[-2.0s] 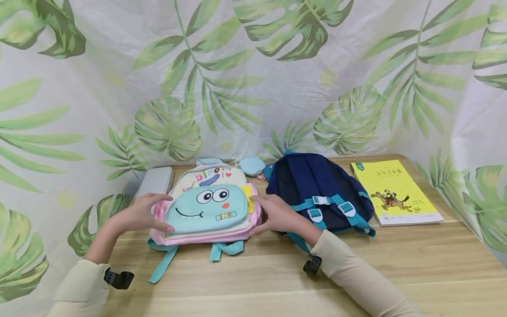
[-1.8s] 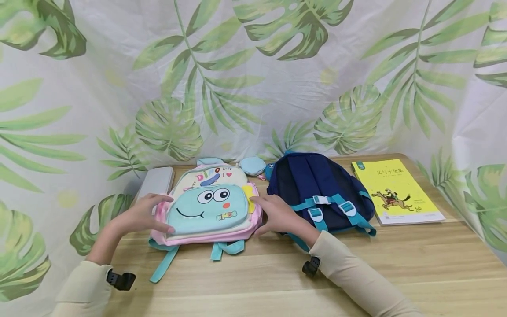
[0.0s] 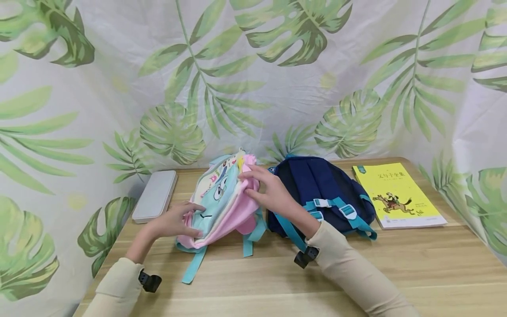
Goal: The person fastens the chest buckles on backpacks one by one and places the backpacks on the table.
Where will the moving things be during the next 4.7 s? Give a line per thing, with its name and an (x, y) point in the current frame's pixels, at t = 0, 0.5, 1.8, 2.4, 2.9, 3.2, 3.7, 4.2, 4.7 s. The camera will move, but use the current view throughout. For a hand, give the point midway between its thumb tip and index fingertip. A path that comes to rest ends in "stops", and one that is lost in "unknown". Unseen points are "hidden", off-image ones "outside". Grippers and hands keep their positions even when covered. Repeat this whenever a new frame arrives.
pink and mint dinosaur backpack: (223, 201) (237, 192) (235, 181) (236, 181) (231, 180) (225, 181) (220, 180) (210, 181) (206, 188)
left hand: (196, 221) (217, 218) (198, 166) (206, 158) (195, 159) (187, 160) (178, 160) (170, 161) (158, 176)
right hand: (233, 184) (220, 170) (204, 163) (207, 160) (210, 168) (218, 178) (237, 190) (238, 203) (235, 204)

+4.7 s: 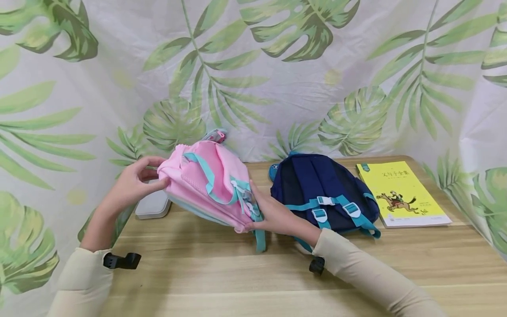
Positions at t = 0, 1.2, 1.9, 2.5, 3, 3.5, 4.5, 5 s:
pink and mint dinosaur backpack: (209, 185) (212, 199) (217, 203) stops
left hand: (161, 172) (163, 207) (167, 218) (171, 223) (170, 221) (193, 190) (221, 209) (222, 210)
right hand: (238, 201) (236, 212) (237, 219) (236, 225) stops

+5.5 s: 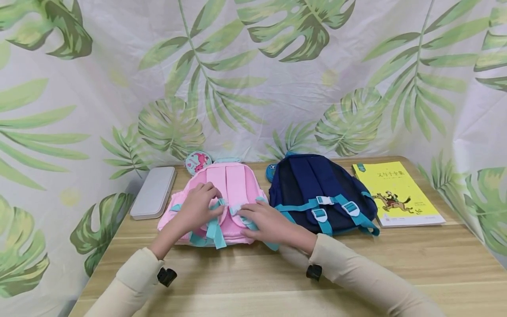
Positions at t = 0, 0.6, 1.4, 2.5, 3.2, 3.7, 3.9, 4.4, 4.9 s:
left hand: (213, 204) (201, 206) (203, 208) stops
right hand: (231, 222) (224, 226) (223, 221) (222, 218) stops

